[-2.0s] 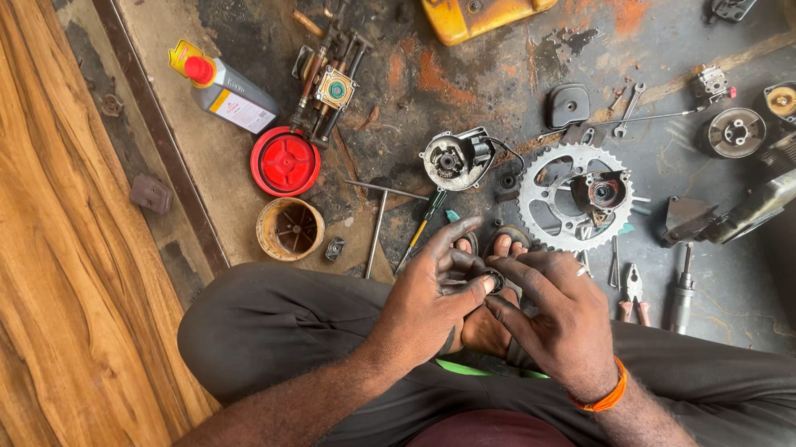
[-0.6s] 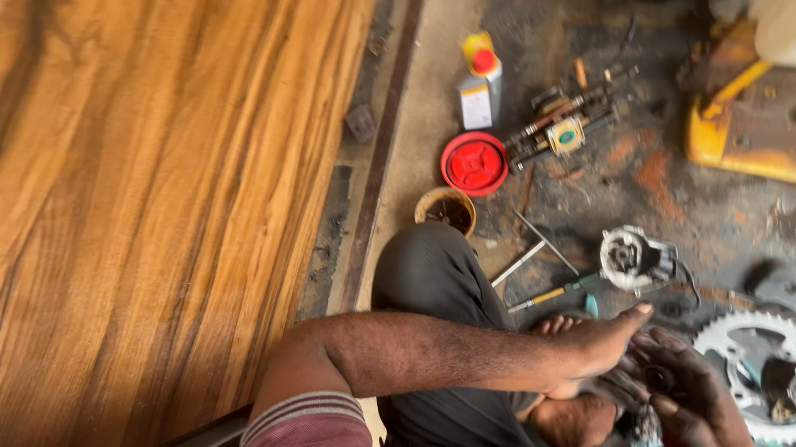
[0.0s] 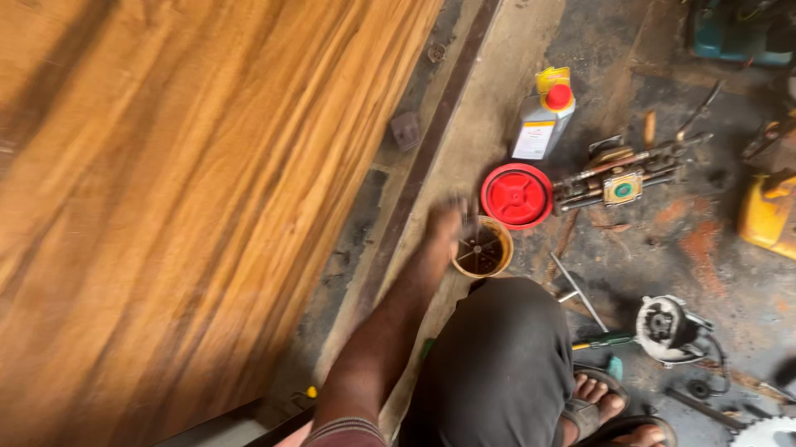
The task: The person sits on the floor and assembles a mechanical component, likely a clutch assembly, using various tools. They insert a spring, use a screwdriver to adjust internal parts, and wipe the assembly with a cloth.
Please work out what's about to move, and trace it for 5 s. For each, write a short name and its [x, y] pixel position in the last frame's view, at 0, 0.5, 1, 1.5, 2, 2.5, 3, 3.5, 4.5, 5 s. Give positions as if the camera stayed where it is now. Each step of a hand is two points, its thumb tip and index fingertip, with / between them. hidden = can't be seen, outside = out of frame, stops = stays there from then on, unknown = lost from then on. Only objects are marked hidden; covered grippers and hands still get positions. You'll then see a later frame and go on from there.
left hand: [476, 171]/[481, 173] [429, 126]/[440, 135] [618, 234]/[611, 244] outside [783, 443]/outside outside/[760, 376] outside outside outside outside
right hand: [569, 392]/[573, 357] [545, 381]/[555, 348] outside outside outside outside outside outside outside outside

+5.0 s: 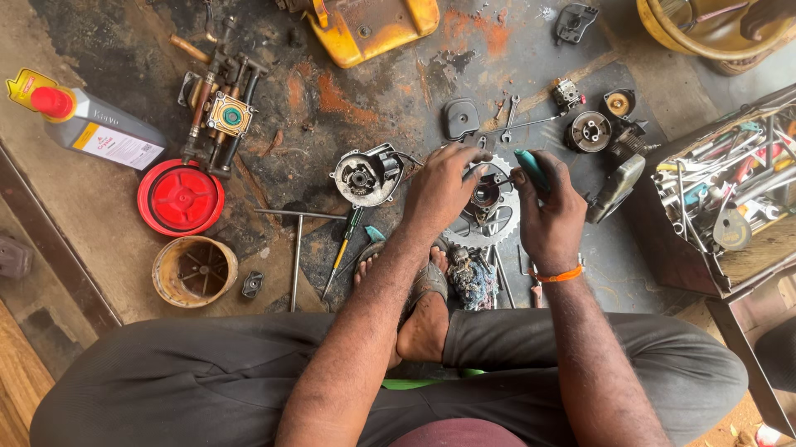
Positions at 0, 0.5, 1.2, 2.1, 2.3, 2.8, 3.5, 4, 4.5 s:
small dark crankcase half: [485, 191] [490, 192] [496, 194] [502, 203] stops
teal T-handle driver: [529, 165] [518, 175] [512, 171] [521, 223] [540, 248] stops
small black seal ring: hidden hidden hidden hidden hidden hidden [559, 253] [550, 274] hidden
left hand: [484, 173]/[479, 154] [499, 198]/[506, 179] [491, 207]/[474, 205] [421, 128]/[405, 97] [368, 238]/[356, 183] [332, 234]/[319, 167] [321, 233]/[300, 176] [306, 222]/[274, 167] [305, 226]/[276, 167]
right hand: [518, 175]/[531, 153] [508, 187]/[519, 157] [585, 107]/[591, 69] [520, 240]/[533, 237] [481, 251]/[484, 240] [490, 247]/[494, 237] [593, 261]/[561, 240] [565, 285]/[549, 259] [529, 282]/[509, 271]

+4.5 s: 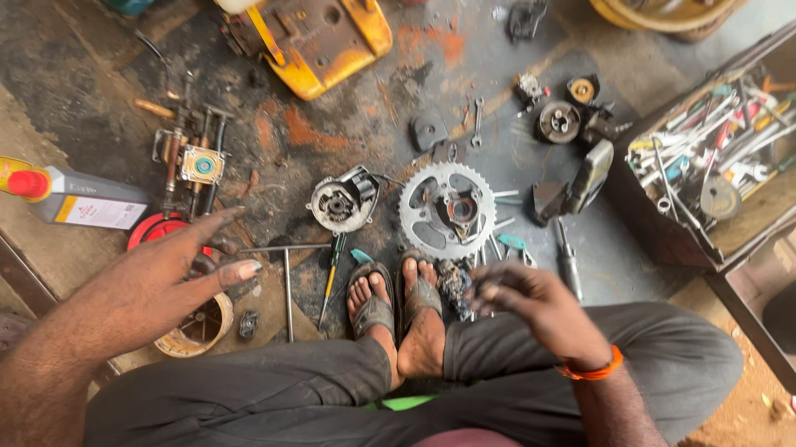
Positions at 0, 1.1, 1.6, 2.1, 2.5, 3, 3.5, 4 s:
left hand: [252, 269]/[220, 213] [151, 321]/[133, 259] [150, 385]/[153, 353] [168, 225]/[209, 206] [221, 219]/[252, 216] outside [16, 235]/[35, 226] [301, 234]/[277, 178]
right hand: [486, 286]/[468, 277] [463, 83]/[463, 74] [410, 11]/outside [317, 63]/[305, 41] [342, 216]/[328, 193] [372, 222]/[369, 199] [482, 211]/[485, 188] [491, 273]/[498, 269]

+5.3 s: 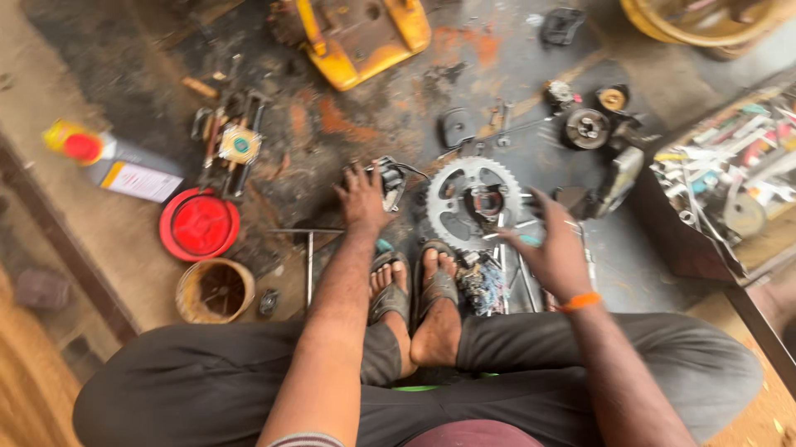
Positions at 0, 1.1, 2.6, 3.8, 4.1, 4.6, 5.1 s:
large silver crankcase half with ignition coil: [379, 184] [486, 193] [446, 186] [454, 188] [455, 183] stops
teal T-handle driver: [530, 238] [530, 238] hidden [537, 237] [590, 173] [487, 171] [500, 183]
left hand: [397, 219]/[373, 157] [462, 193]/[468, 188] [435, 231]/[421, 232] [479, 209]/[459, 165] [485, 203]/[461, 164] [491, 201]/[475, 169] [483, 201]/[479, 188]
right hand: [501, 236]/[535, 191] [505, 288]/[524, 248] [486, 216]/[499, 181] [539, 242]/[552, 232] [591, 187]/[604, 172] [503, 186]/[503, 164] [491, 191]/[498, 134]

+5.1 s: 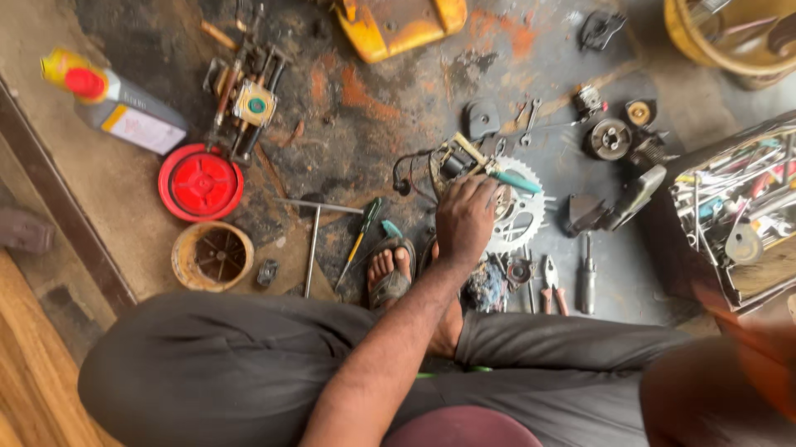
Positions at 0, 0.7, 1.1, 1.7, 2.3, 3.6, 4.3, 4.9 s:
large silver crankcase half with ignition coil: [465, 174] [460, 173] [464, 181] [436, 164] [393, 143] [531, 223] [492, 214] [492, 214]
teal T-handle driver: [516, 181] [482, 167] [639, 133] [589, 227] [559, 283] stops
small black seal ring: hidden hidden hidden hidden hidden [587, 282] [475, 321] [450, 323]
left hand: [492, 198]/[490, 185] [477, 188]/[475, 175] [500, 211]/[469, 159] [440, 157]/[419, 141] [342, 127]/[380, 128] [573, 197]/[556, 181] [454, 318]/[452, 301] [430, 321]/[440, 329]
right hand: [517, 187]/[535, 130] [501, 183]/[518, 120] [619, 155]/[627, 137] [530, 243]/[536, 236] [460, 235]/[455, 219] [597, 305]/[584, 260] [499, 325]/[462, 300] [464, 348]/[454, 304]

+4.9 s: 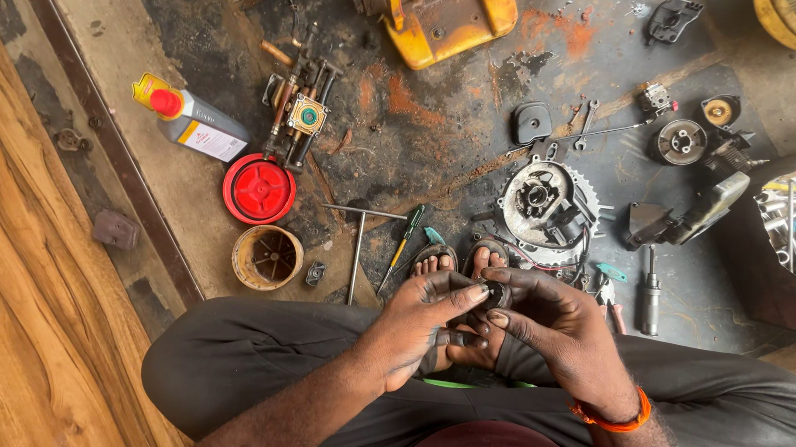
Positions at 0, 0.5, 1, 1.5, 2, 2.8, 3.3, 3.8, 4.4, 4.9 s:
large silver crankcase half with ignition coil: [545, 205] [545, 205] [545, 205] [545, 205] [545, 205] [561, 210] [550, 215] [511, 266] [541, 255] [556, 260]
left hand: [474, 290]/[484, 300] [480, 291]/[492, 292] [58, 247]/[68, 246] [65, 195]/[75, 193] [202, 156]/[210, 162] [412, 231]/[402, 166] [397, 223]/[380, 170] [502, 241]/[492, 230] [474, 262]/[495, 185] [490, 219]/[497, 222]
right hand: [507, 318]/[498, 277] [507, 316]/[498, 279] [589, 244]/[586, 217] unknown

